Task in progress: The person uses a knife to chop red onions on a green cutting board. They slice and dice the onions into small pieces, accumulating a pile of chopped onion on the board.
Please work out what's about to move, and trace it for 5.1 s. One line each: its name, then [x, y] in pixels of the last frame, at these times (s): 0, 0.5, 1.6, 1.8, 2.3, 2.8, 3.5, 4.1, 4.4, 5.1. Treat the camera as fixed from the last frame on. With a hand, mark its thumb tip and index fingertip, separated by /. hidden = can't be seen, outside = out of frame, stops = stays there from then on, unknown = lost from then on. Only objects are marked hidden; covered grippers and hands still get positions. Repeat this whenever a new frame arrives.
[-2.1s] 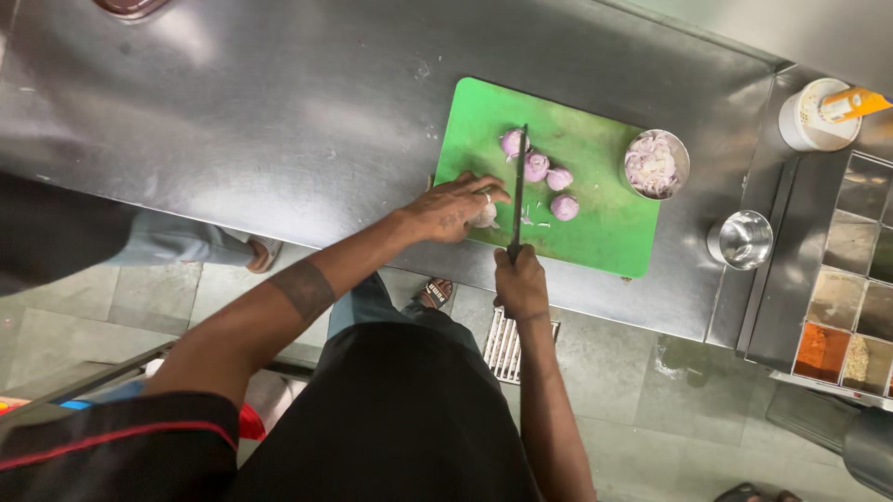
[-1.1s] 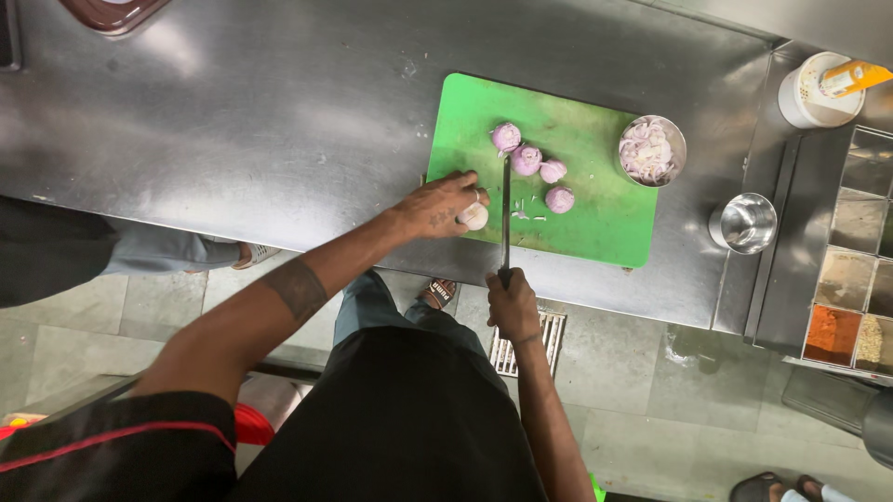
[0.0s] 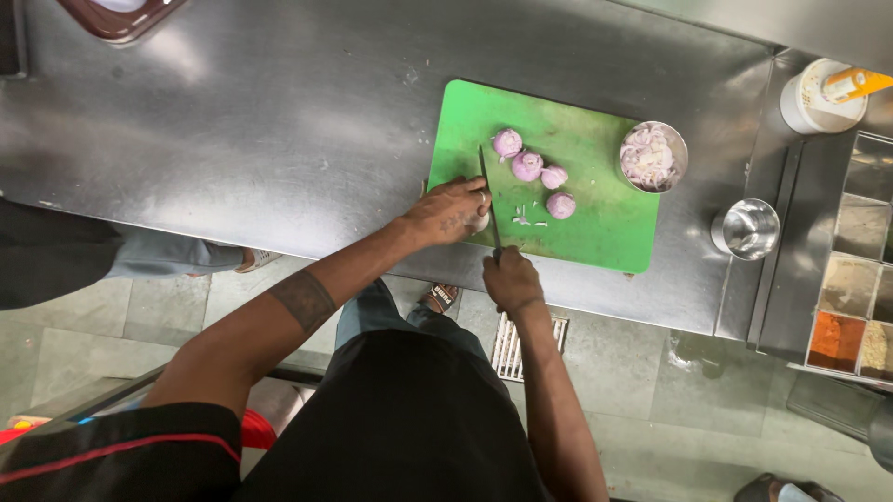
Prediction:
black-handled kitchen knife: [493, 216] [487, 217] [500, 227] [497, 241] [499, 260] [502, 279] [558, 282] [627, 329] [656, 357] [652, 346]
steel bowl of sliced onions: [652, 156] [652, 156] [652, 156] [652, 156] [652, 156] [652, 156] [652, 156] [652, 156] [652, 156] [875, 205]
pale whitish onion: [477, 218] [475, 220] [473, 190] stops
left hand: [480, 228]/[481, 215] [481, 231]/[484, 213] [462, 204]/[468, 190] [455, 195]/[463, 164] [412, 163]/[412, 116] [421, 179]/[428, 124] [424, 179]/[419, 143] [559, 124]/[540, 147] [593, 131]/[573, 146] [806, 181]/[778, 168]
right hand: [490, 258]/[501, 267] [485, 258]/[501, 260] [489, 267]/[499, 272] [481, 300]/[492, 301] [454, 318]/[462, 316] [477, 326]/[488, 327] [524, 330]/[535, 329] [603, 364]/[604, 368] [644, 375]/[643, 378] [647, 360]/[640, 358]

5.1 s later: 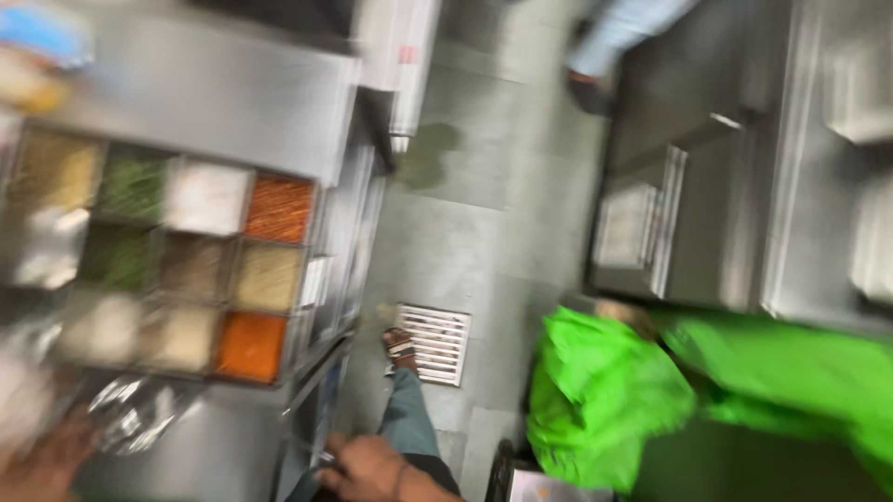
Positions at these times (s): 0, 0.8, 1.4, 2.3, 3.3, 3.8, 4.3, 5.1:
black-handled kitchen knife: [315, 452] [376, 422] [383, 393] [339, 129] hidden hidden hidden outside
steel bowl of sliced onions: [17, 402] [199, 105] [164, 110] [164, 110] [164, 110] [164, 110] hidden hidden
empty round steel bowl: [134, 414] [134, 414] [134, 414] [315, 210] [245, 123] [245, 123] hidden hidden
square steel container: [46, 245] [46, 245] [46, 245] [46, 245] [15, 227] [3, 466] [37, 501] [40, 496]
left hand: [41, 397]/[52, 383] [181, 101]/[155, 106] [109, 359]/[64, 375] [265, 325]/[254, 306] [71, 224]/[48, 204] [85, 438]/[59, 434] [132, 491]/[91, 494] outside
right hand: [322, 478]/[335, 453] [375, 443]/[383, 423] [396, 431]/[404, 415] [346, 193]/[361, 178] unknown

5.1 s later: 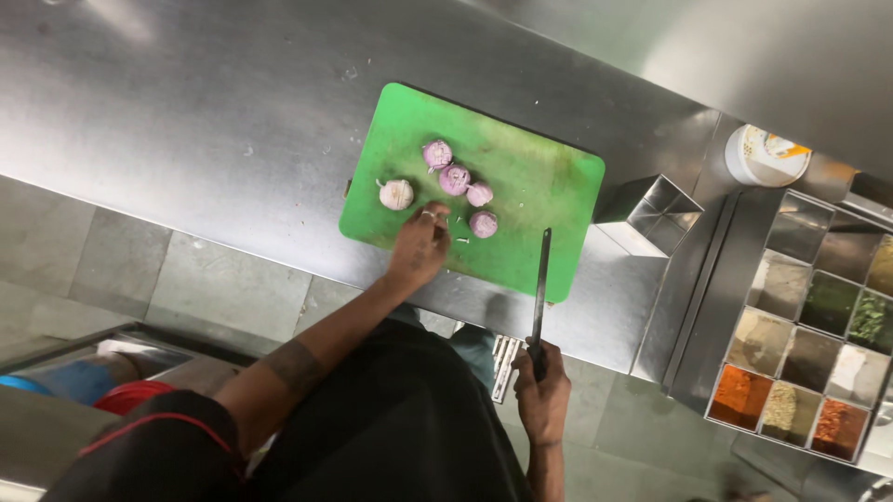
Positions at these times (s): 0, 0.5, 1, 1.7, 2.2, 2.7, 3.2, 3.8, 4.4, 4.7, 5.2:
black-handled kitchen knife: [540, 304] [523, 291] [520, 302] [513, 301] [507, 266] [495, 264] [489, 266] [483, 264] [500, 269] [503, 263] [495, 251]
small peeled pink onion: [479, 194] [485, 193] [485, 148] [468, 143] stops
peeled purple onion: [483, 223] [483, 223] [483, 223] [483, 223] [492, 248] [492, 246] [492, 247] [493, 248] [486, 238] [486, 242] [489, 247]
left hand: [442, 235]/[443, 215] [476, 208]/[493, 196] [481, 166]/[492, 142] [464, 214]/[496, 199] [485, 261]/[491, 228] [483, 256]/[485, 238] [484, 258]/[488, 237] [483, 264]/[490, 240] [480, 249]/[493, 230] [480, 255]/[490, 233] [483, 256]/[489, 247]
right hand: [523, 352]/[529, 342] [510, 342]/[520, 331] [504, 352]/[511, 344] [496, 349]/[505, 341] [491, 313]/[497, 317] [484, 313]/[493, 316] [472, 314]/[483, 314] [470, 311]/[488, 311] [487, 314]/[483, 317] [487, 310]/[495, 310] [482, 297]/[497, 301]

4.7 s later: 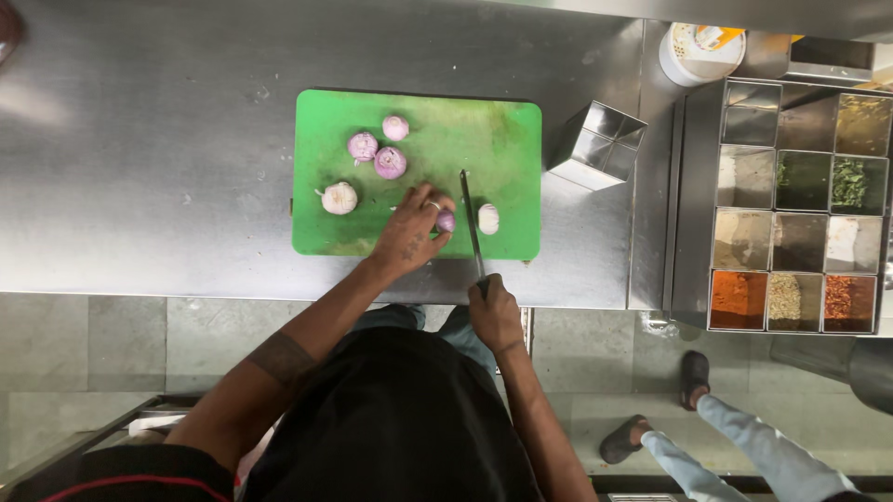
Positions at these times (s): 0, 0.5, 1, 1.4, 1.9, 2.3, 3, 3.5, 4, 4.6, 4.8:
black-handled kitchen knife: [474, 237] [465, 227] [470, 234] [467, 237] [471, 234] [476, 222] [466, 235] [464, 221] [465, 238] stops

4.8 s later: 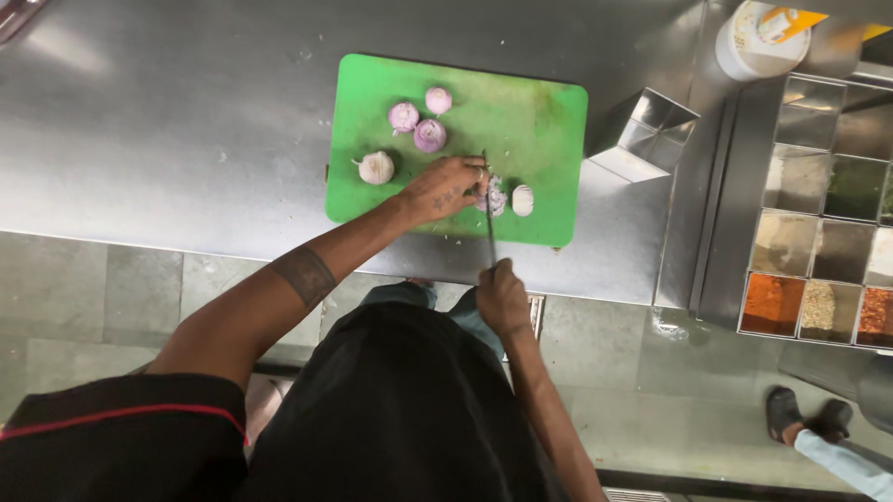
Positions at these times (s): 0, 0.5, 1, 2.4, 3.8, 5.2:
black-handled kitchen knife: [490, 223] [487, 220] [486, 230] [499, 232] [492, 242] [481, 233]
right hand: [481, 277]/[489, 276] [482, 275]/[489, 274] [478, 279]/[486, 275] [493, 280]/[503, 287] [489, 291]/[501, 295] [477, 282]/[496, 284]

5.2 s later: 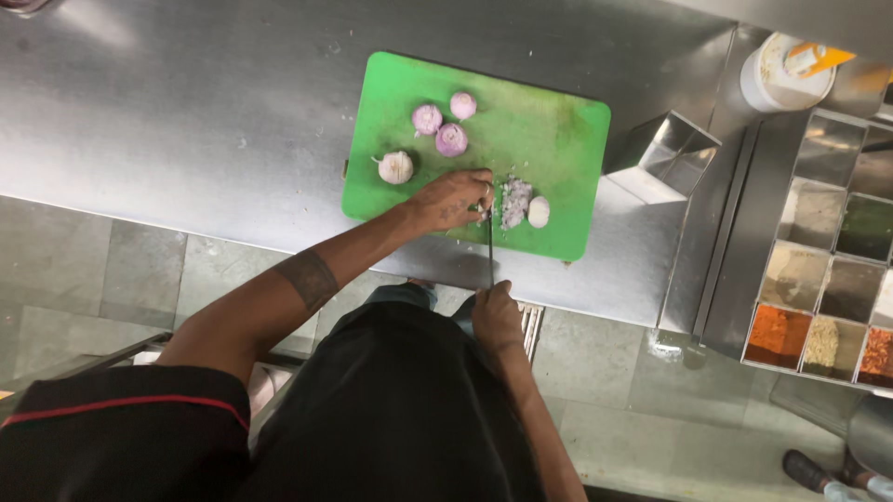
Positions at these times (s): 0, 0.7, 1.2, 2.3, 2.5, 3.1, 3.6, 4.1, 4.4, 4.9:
left hand: [478, 222]/[481, 208] [480, 220]/[482, 206] [479, 217]/[480, 204] [482, 223]/[480, 209] [479, 215]/[484, 211] [481, 219]/[482, 208] [475, 214]/[478, 209] [472, 214]/[472, 208] [464, 207]/[467, 209] [469, 205]/[474, 205]

